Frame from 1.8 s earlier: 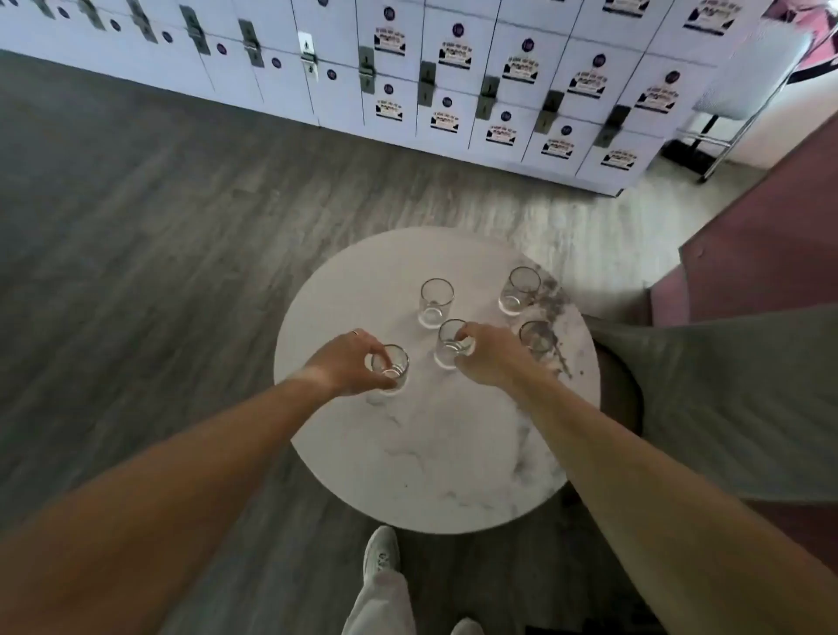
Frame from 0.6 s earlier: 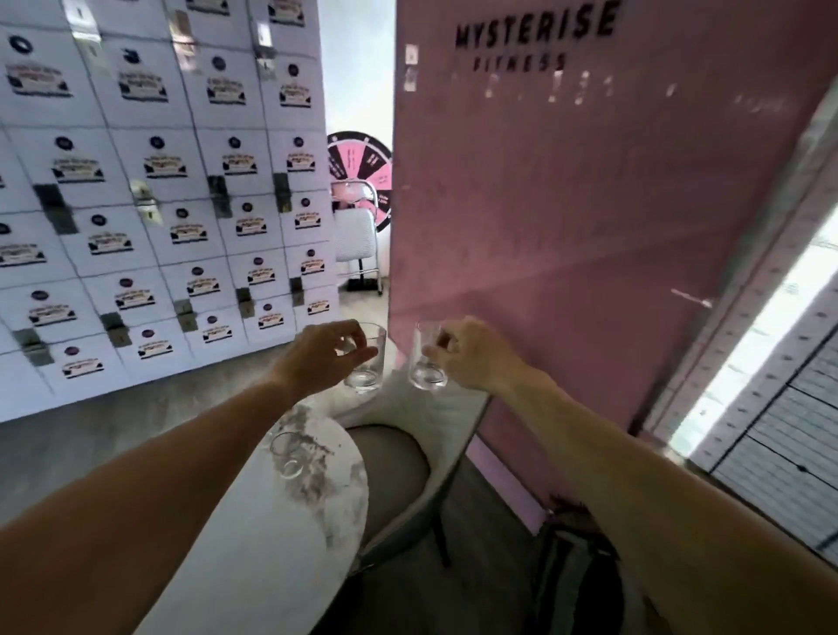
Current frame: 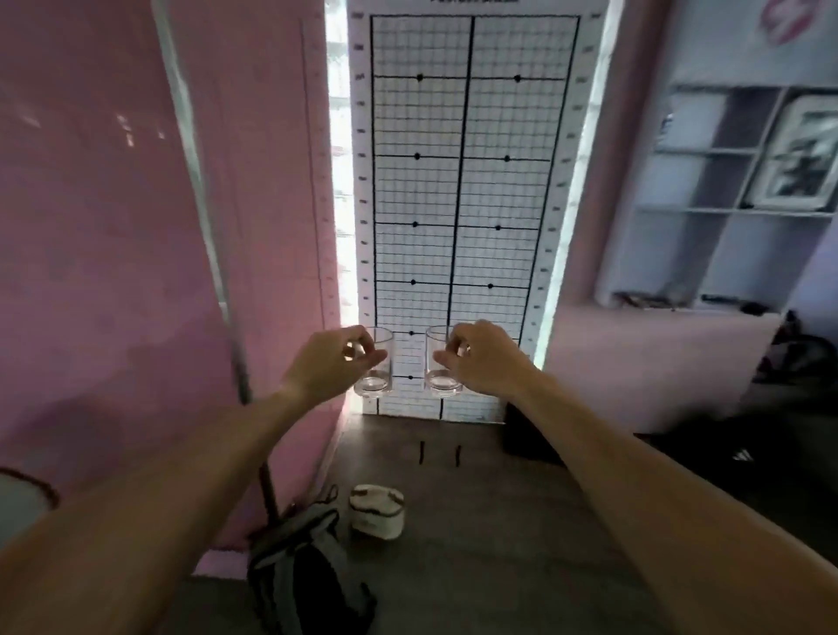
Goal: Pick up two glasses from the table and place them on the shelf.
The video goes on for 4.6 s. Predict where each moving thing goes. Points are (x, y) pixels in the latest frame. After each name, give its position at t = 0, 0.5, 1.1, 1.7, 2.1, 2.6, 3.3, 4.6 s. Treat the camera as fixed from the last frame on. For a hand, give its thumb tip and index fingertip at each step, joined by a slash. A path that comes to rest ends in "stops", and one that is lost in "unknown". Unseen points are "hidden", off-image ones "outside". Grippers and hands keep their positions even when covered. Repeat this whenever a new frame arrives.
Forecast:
clear drinking glass: (373, 361) (605, 324) (658, 258) (679, 227) (675, 214) (669, 188) (664, 193) (645, 187)
clear drinking glass: (443, 361) (664, 332) (701, 263) (709, 232) (699, 221) (690, 186) (674, 194) (657, 189)
left hand: (385, 357)/(373, 359) (621, 317)/(609, 317) (671, 252)/(659, 255) (687, 223)/(677, 226) (685, 208)/(673, 212) (674, 183)/(668, 186) (670, 188)/(662, 191) (647, 201)/(648, 202)
right hand: (431, 354)/(446, 360) (659, 321)/(672, 325) (699, 254)/(708, 260) (705, 228)/(711, 231) (697, 216)/(702, 218) (690, 182)/(693, 184) (674, 187)/(676, 190) (663, 192)/(662, 183)

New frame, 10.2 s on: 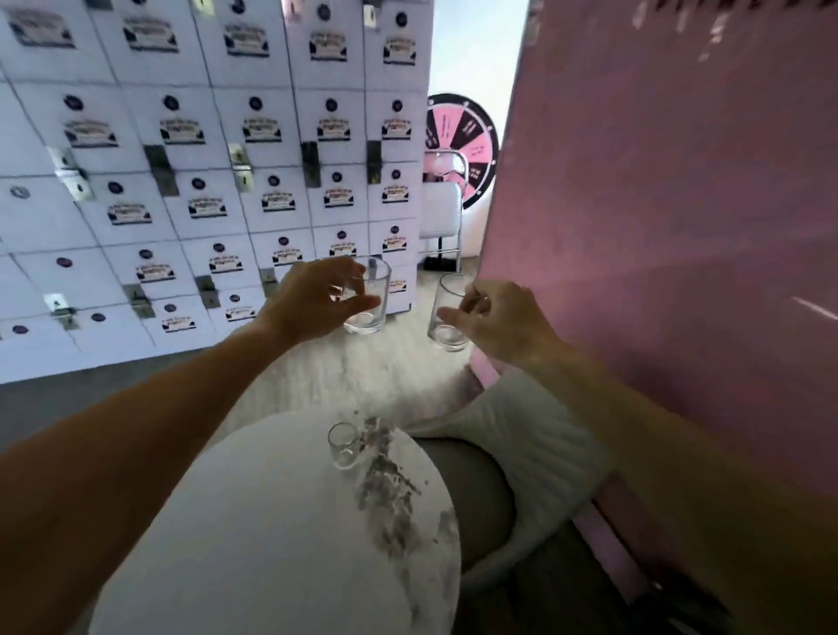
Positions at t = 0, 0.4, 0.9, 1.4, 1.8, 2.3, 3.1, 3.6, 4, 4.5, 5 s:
clear drinking glass: (367, 295) outside hidden hidden hidden hidden hidden hidden hidden hidden hidden
clear drinking glass: (452, 312) outside hidden hidden hidden hidden hidden hidden hidden hidden hidden
left hand: (380, 301)/(364, 294) outside unknown
right hand: (439, 312)/(461, 317) outside unknown

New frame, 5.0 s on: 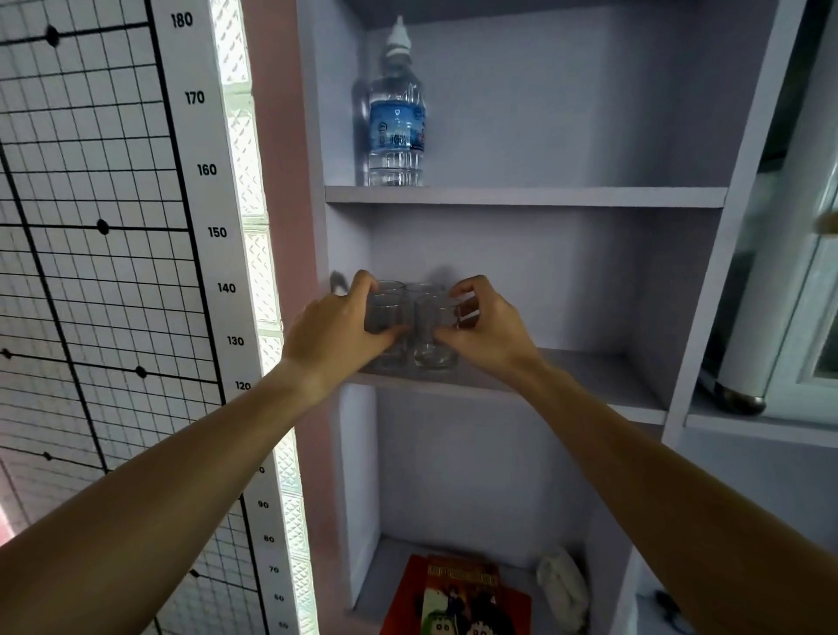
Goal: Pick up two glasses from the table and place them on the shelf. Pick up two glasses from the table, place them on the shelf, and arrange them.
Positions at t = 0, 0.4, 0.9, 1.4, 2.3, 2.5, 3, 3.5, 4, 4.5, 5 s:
clear drinking glass: (435, 329) (419, 326) (416, 325) (415, 332) stops
left hand: (405, 328)/(372, 290) (387, 324)/(372, 288) (378, 328)/(366, 295) (223, 400)/(208, 391) unknown
right hand: (431, 328)/(451, 294) (424, 333)/(440, 294) (421, 335)/(441, 301) (269, 399)/(283, 390) unknown

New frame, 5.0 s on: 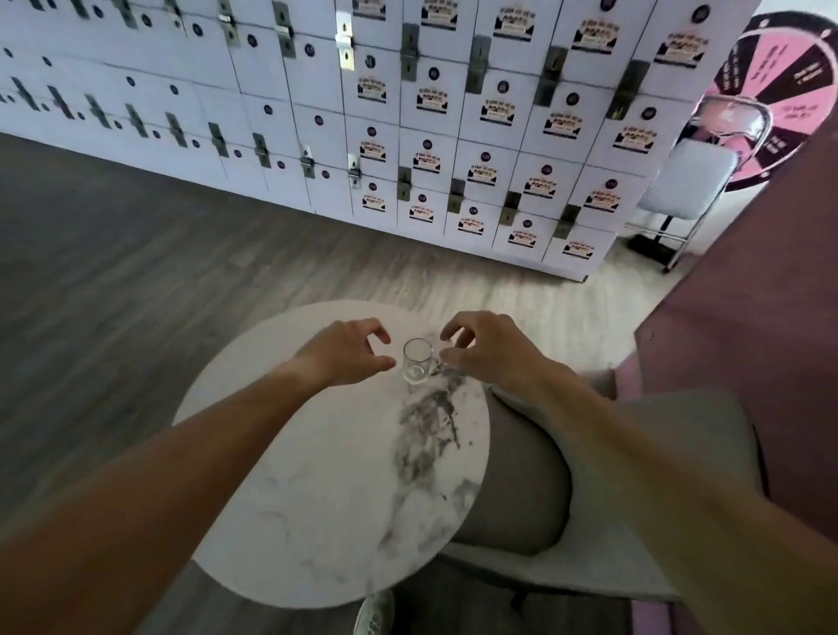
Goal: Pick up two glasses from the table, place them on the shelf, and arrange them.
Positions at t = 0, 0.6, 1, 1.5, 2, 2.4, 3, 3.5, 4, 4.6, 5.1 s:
clear drinking glass: (418, 360) (420, 371) (423, 366) (549, 284) outside hidden hidden hidden hidden hidden hidden
left hand: (396, 361)/(389, 343) (406, 378)/(403, 357) (418, 365)/(414, 346) (556, 297)/(558, 260) outside unknown
right hand: (444, 352)/(443, 340) (421, 370)/(420, 356) (417, 346)/(422, 346) (554, 264)/(560, 267) outside unknown

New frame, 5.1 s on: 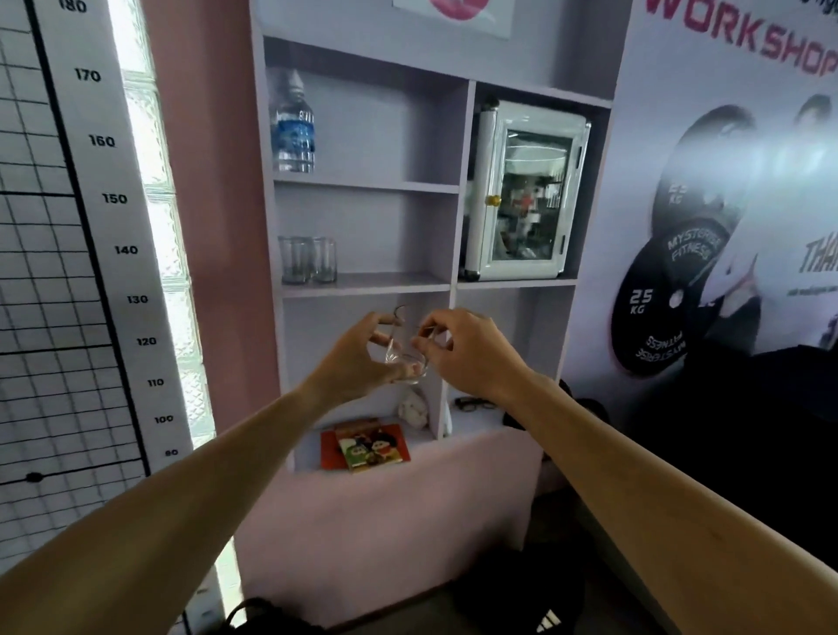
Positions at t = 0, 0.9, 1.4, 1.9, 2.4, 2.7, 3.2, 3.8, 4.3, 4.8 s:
clear drinking glass: (325, 262) (325, 262) (325, 262) (325, 262) (325, 262) (325, 262) (325, 263) (376, 260) (373, 259) (369, 257)
clear drinking glass: (409, 344) (376, 263) (363, 259) (357, 253) (354, 252) (352, 251) (355, 244) stops
left hand: (418, 369)/(400, 324) (384, 277)/(362, 259) (372, 271)/(347, 270) (360, 268)/(352, 271) (360, 271)/(353, 270) (360, 269)/(351, 275) (335, 269)/(323, 271) (385, 268)/(369, 268) (374, 267)/(370, 266) (370, 262)/(364, 256)
right hand: (415, 336)/(419, 338) (377, 259)/(377, 259) (358, 253)/(359, 252) (358, 256)/(359, 237) (361, 259)/(356, 239) (364, 260)/(352, 248) (330, 253)/(333, 251) (381, 249)/(383, 249) (379, 249)/(379, 238) (384, 256)/(383, 241)

